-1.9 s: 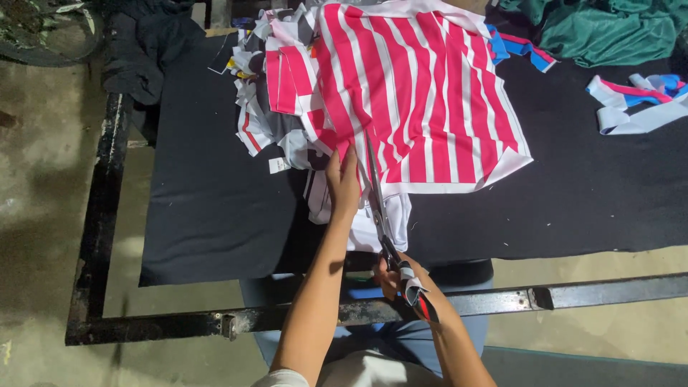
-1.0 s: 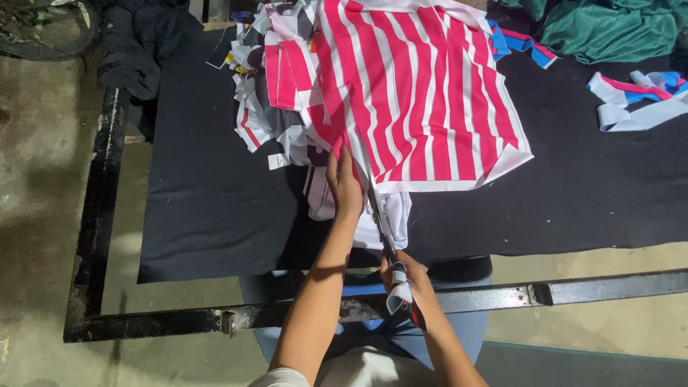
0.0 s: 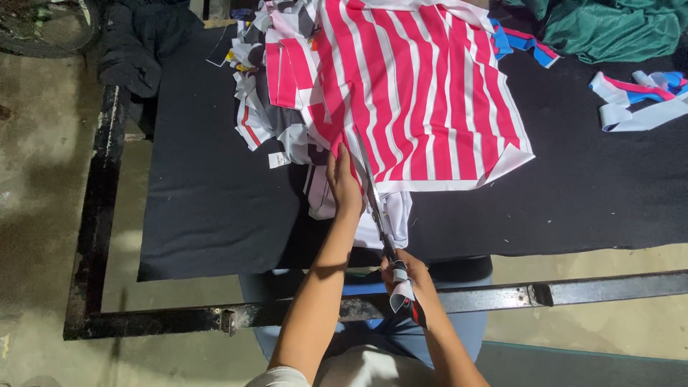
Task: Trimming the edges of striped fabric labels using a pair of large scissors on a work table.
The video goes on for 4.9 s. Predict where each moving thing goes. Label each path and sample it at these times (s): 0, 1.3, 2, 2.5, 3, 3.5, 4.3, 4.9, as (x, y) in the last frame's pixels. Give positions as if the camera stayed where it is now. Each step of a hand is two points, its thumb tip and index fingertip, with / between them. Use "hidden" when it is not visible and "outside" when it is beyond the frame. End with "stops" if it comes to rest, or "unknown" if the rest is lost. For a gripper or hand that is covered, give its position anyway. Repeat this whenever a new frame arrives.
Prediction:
left hand: (340, 148)/(342, 135) (340, 150)/(337, 147) (343, 151)/(337, 148) (350, 153)/(344, 146) (353, 151)/(348, 140) (351, 157)/(348, 145) stops
right hand: (381, 267)/(384, 272) (382, 263)/(390, 277) (384, 267)/(388, 276) (384, 254)/(392, 272) stops

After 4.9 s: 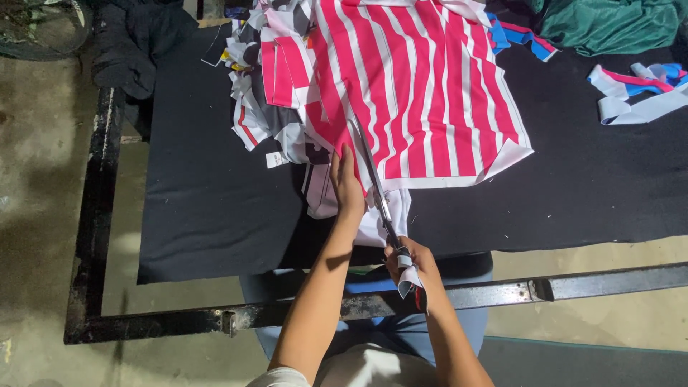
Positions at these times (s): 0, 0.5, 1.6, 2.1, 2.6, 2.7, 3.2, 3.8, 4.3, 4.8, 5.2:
large scissors with cloth-wrapped handles: (385, 211) (383, 211) (380, 201) (380, 201) (380, 201) (381, 203) (476, 217) (540, 147) (547, 134) (553, 128) (553, 128)
pink and white striped fabric panel: (416, 92) (414, 94) (412, 94) (412, 95) (412, 95) (414, 93) (416, 91) (417, 94) (423, 94) (430, 92) (426, 89)
left hand: (347, 155)/(343, 145) (345, 157)/(341, 146) (345, 155)/(342, 142) (344, 155)/(342, 143) (344, 152)/(341, 140) (345, 152)/(341, 140) (332, 150)/(326, 148) (346, 142)/(341, 139) (354, 141)/(349, 136) (408, 166)/(408, 167) (378, 152)/(368, 146)
right hand: (384, 249)/(389, 265) (388, 246)/(390, 265) (383, 232)/(390, 254) (383, 233)/(392, 255) (384, 234)/(391, 258) (383, 241)/(393, 259) (473, 240)/(468, 231) (528, 181)/(535, 175) (529, 156)/(536, 147) (395, 171)/(399, 165) (380, 196)/(389, 192)

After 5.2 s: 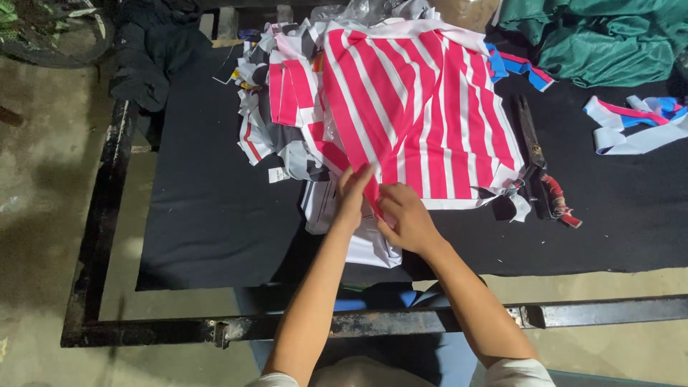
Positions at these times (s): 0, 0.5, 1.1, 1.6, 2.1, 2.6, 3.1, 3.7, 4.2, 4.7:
pink and white striped fabric panel: (419, 116) (410, 123) (404, 125) (410, 131) (416, 146) (423, 148) (448, 117) outside (422, 84) (413, 98)
left hand: (372, 173)/(364, 166) (357, 161)/(352, 156) (327, 152)/(334, 152) (329, 150)/(338, 149) (317, 166)/(342, 154) (319, 136)/(328, 127) (338, 5)/(365, 16) outside (343, 148)/(337, 146) (356, 172)/(343, 167)
right hand: (372, 216)/(381, 212) (373, 245)/(389, 246) (456, 181)/(455, 183) (405, 218)/(405, 196) (457, 191)/(454, 171) (473, 185)/(467, 187) (537, 68)/(537, 72) (527, 73)/(537, 67) (383, 183)/(387, 163) (388, 181)/(387, 164)

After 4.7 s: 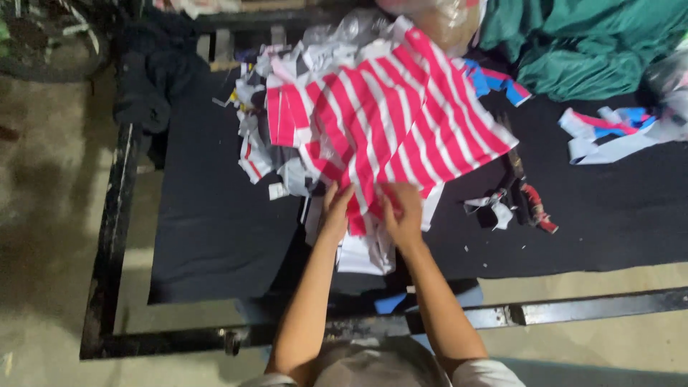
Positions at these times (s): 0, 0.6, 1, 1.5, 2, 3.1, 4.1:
large scissors with cloth-wrapped handles: (516, 168) (516, 168) (517, 168) (514, 168) (486, 197) (399, 289) (382, 275)
pink and white striped fabric panel: (403, 120) (402, 129) (399, 134) (401, 135) (396, 139) (391, 133) (396, 136)
left hand: (352, 187)/(340, 180) (358, 179)/(353, 174) (362, 189)/(360, 178) (367, 190)/(365, 181) (363, 189)/(358, 182) (347, 178)/(348, 181) (349, 182)/(348, 168)
right hand: (381, 198)/(381, 183) (412, 184)/(413, 175) (507, 202)/(528, 197) (495, 201)/(515, 191) (466, 202)/(469, 222) (428, 338)/(407, 333) (397, 323)/(384, 314)

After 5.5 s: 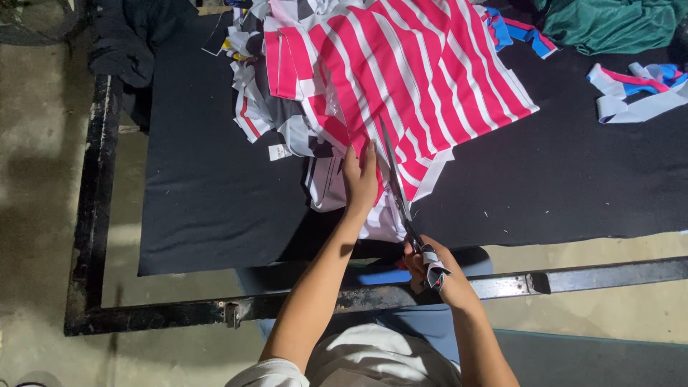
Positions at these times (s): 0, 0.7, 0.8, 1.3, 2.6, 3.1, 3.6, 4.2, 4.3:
left hand: (373, 147)/(373, 143) (374, 149)/(373, 141) (373, 148)/(373, 141) (372, 147)/(373, 140) (376, 147)/(374, 143) (380, 146)/(379, 142) (382, 145)/(382, 147) (381, 145)/(382, 151) (381, 148)/(382, 153)
right hand: (408, 255)/(412, 268) (412, 255)/(419, 269) (412, 256)/(417, 269) (413, 257)/(412, 263) (411, 251)/(412, 265) (412, 252)/(412, 259) (414, 240)/(413, 250) (422, 237)/(426, 252) (424, 235)/(427, 254)

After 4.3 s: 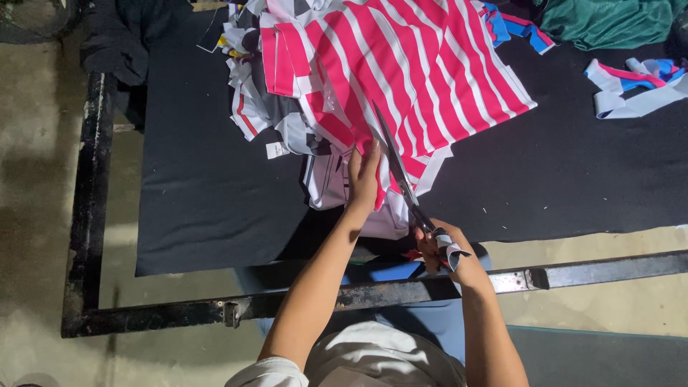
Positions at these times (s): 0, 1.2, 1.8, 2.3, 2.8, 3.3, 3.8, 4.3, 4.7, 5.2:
large scissors with cloth-wrapped handles: (409, 195) (411, 196) (412, 197) (411, 198) (415, 191) (417, 191) (416, 190) (417, 190) (424, 205) (553, 187)
left hand: (380, 144)/(381, 149) (373, 146)/(376, 155) (376, 145)/(380, 149) (381, 143)/(385, 149) (390, 145)/(391, 160) (391, 145)/(392, 162) (391, 146)/(392, 162) (391, 145)/(393, 162) (383, 147)/(386, 153) (372, 150)/(366, 145)
right hand: (423, 231)/(427, 250) (426, 236)/(432, 252) (425, 232)/(429, 249) (421, 232)/(421, 249) (425, 226)/(430, 244) (425, 228)/(432, 245) (428, 231)/(431, 243) (429, 235)/(434, 247) (443, 254)/(433, 252) (532, 207)/(542, 232)

